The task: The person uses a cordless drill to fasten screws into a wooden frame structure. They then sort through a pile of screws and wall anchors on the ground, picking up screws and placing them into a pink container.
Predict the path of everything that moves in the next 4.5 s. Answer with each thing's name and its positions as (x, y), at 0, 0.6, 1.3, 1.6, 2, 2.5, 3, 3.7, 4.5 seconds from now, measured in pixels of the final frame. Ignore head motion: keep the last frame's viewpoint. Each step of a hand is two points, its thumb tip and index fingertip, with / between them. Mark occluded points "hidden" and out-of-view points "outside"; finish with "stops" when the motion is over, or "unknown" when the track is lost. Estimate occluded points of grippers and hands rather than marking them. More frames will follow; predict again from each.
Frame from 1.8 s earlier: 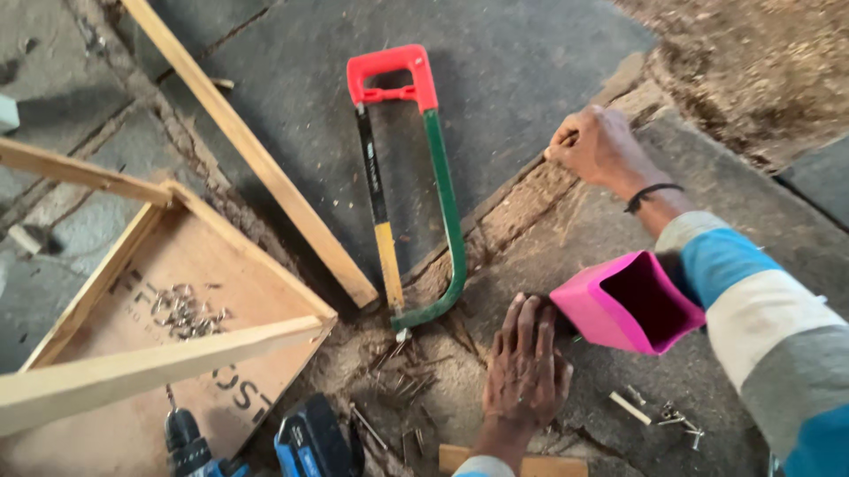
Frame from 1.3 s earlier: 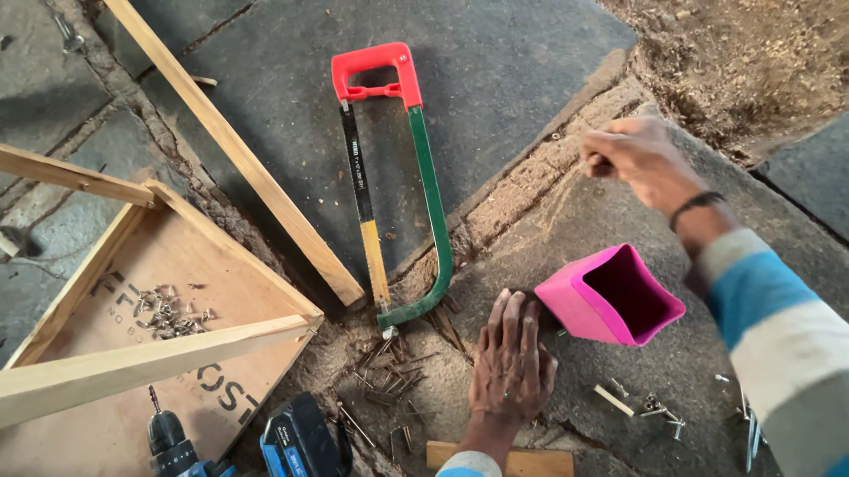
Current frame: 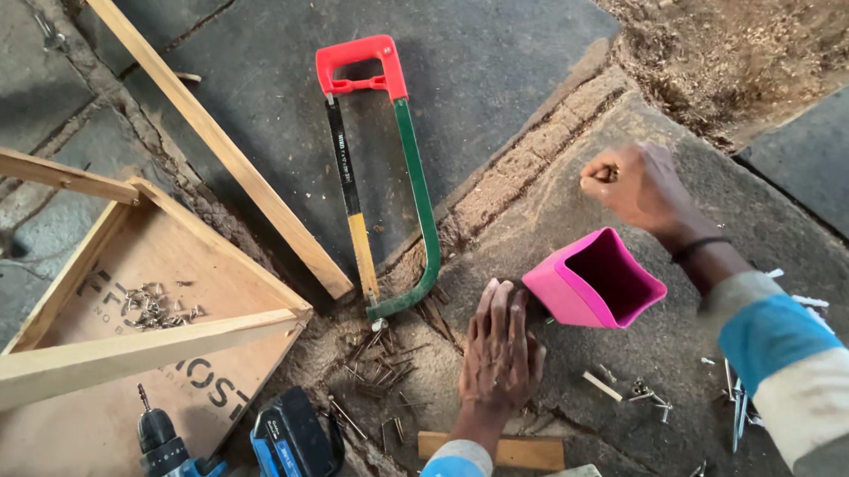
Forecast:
pink open plastic container: (592, 281) (592, 281) (592, 281) (592, 281) (592, 281) (592, 281) (592, 281) (592, 281) (652, 316)
dark screw: (601, 174) (658, 250) hidden hidden hidden hidden hidden hidden hidden
left hand: (529, 337)/(514, 288) (537, 336)/(521, 284) (527, 364)/(518, 320) (521, 363)/(515, 326) (520, 370)/(512, 329) (516, 368)/(512, 321) (569, 371)/(561, 335) (572, 349)/(562, 325) (611, 329)/(657, 266)
right hand: (576, 178)/(583, 174) (634, 263)/(631, 255) (459, 230)/(464, 229) (468, 233)/(484, 232) (453, 244)/(477, 235) (590, 256)/(612, 253) (753, 405)/(771, 402) (735, 410)/(742, 415) (721, 346)/(723, 332)

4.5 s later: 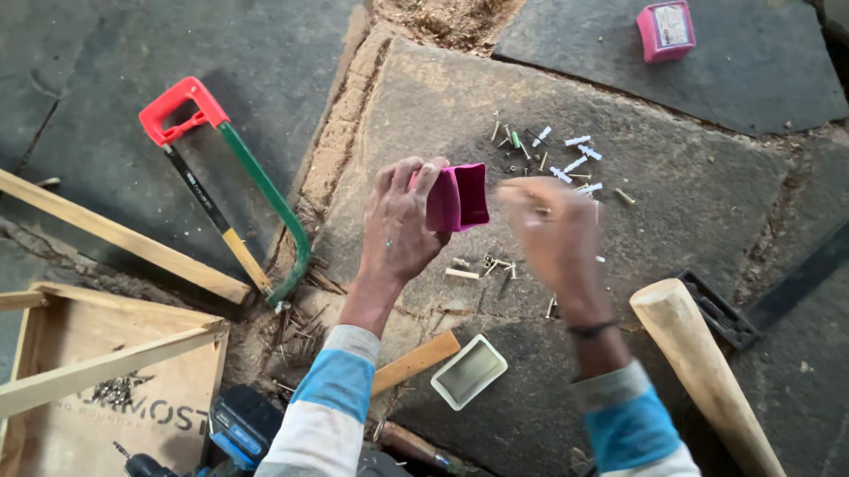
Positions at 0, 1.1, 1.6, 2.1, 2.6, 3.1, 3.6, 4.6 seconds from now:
pink open plastic container: (451, 197) (441, 200) (440, 200) (440, 201) (438, 201) (438, 199) (438, 200) (404, 221)
left hand: (445, 223)/(442, 159) (443, 212)/(470, 169) (443, 215)/(468, 171) (442, 210)/(472, 169) (444, 213)/(471, 167) (442, 214)/(471, 166) (442, 213)/(469, 168) (415, 237)/(436, 196)
right hand: (510, 196)/(510, 186) (552, 213)/(563, 201) (510, 192)/(504, 192) (542, 211)/(554, 200) (513, 214)/(515, 204) (518, 197)/(523, 184) (490, 272)/(497, 250) (483, 255)/(486, 241)

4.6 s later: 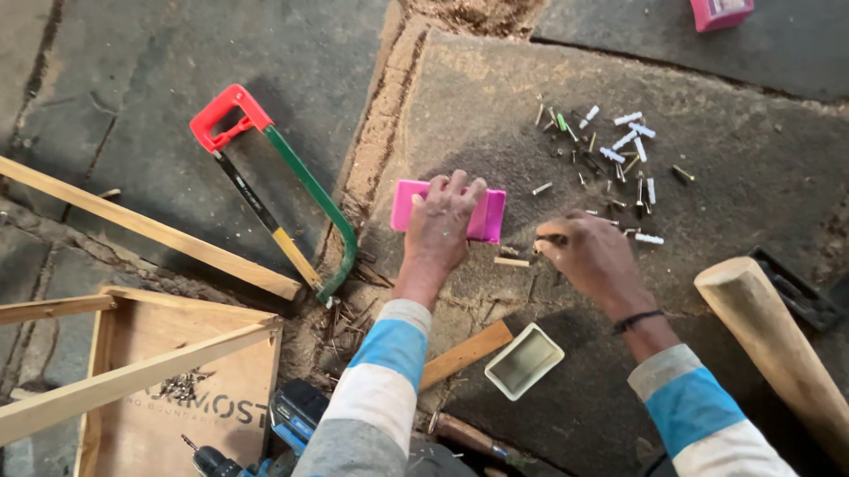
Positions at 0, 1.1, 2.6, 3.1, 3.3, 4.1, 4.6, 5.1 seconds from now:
left hand: (459, 227)/(480, 185) (469, 212)/(486, 184) (466, 217)/(484, 184) (466, 223)/(484, 184) (467, 217)/(486, 184) (467, 216)/(484, 186) (467, 213)/(484, 186) (467, 221)/(483, 188)
right hand: (531, 242)/(534, 228) (537, 224)/(538, 215) (493, 209)/(484, 197) (508, 277)/(522, 269) (513, 215)/(523, 213) (537, 256)/(547, 240) (540, 266)/(553, 252) (507, 197)/(509, 186)

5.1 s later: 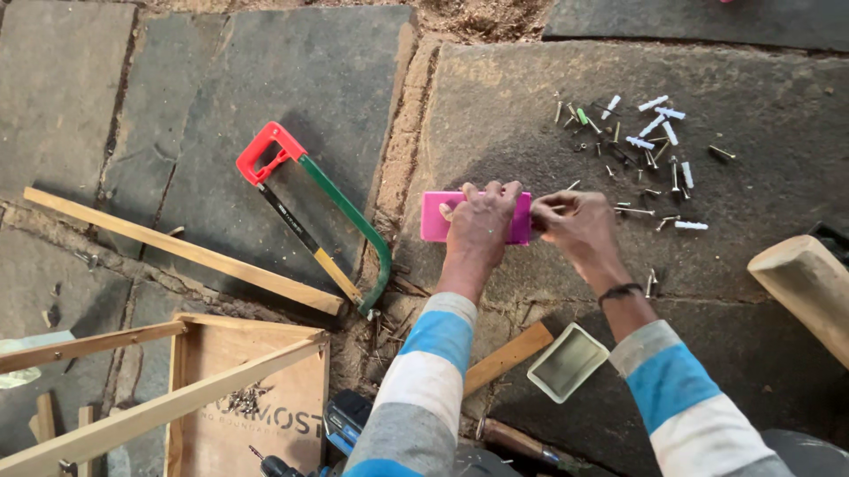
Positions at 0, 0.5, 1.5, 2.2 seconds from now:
right hand: (534, 196)/(535, 185) (533, 202)/(531, 195) (548, 224)/(565, 221) (512, 310)/(509, 298)

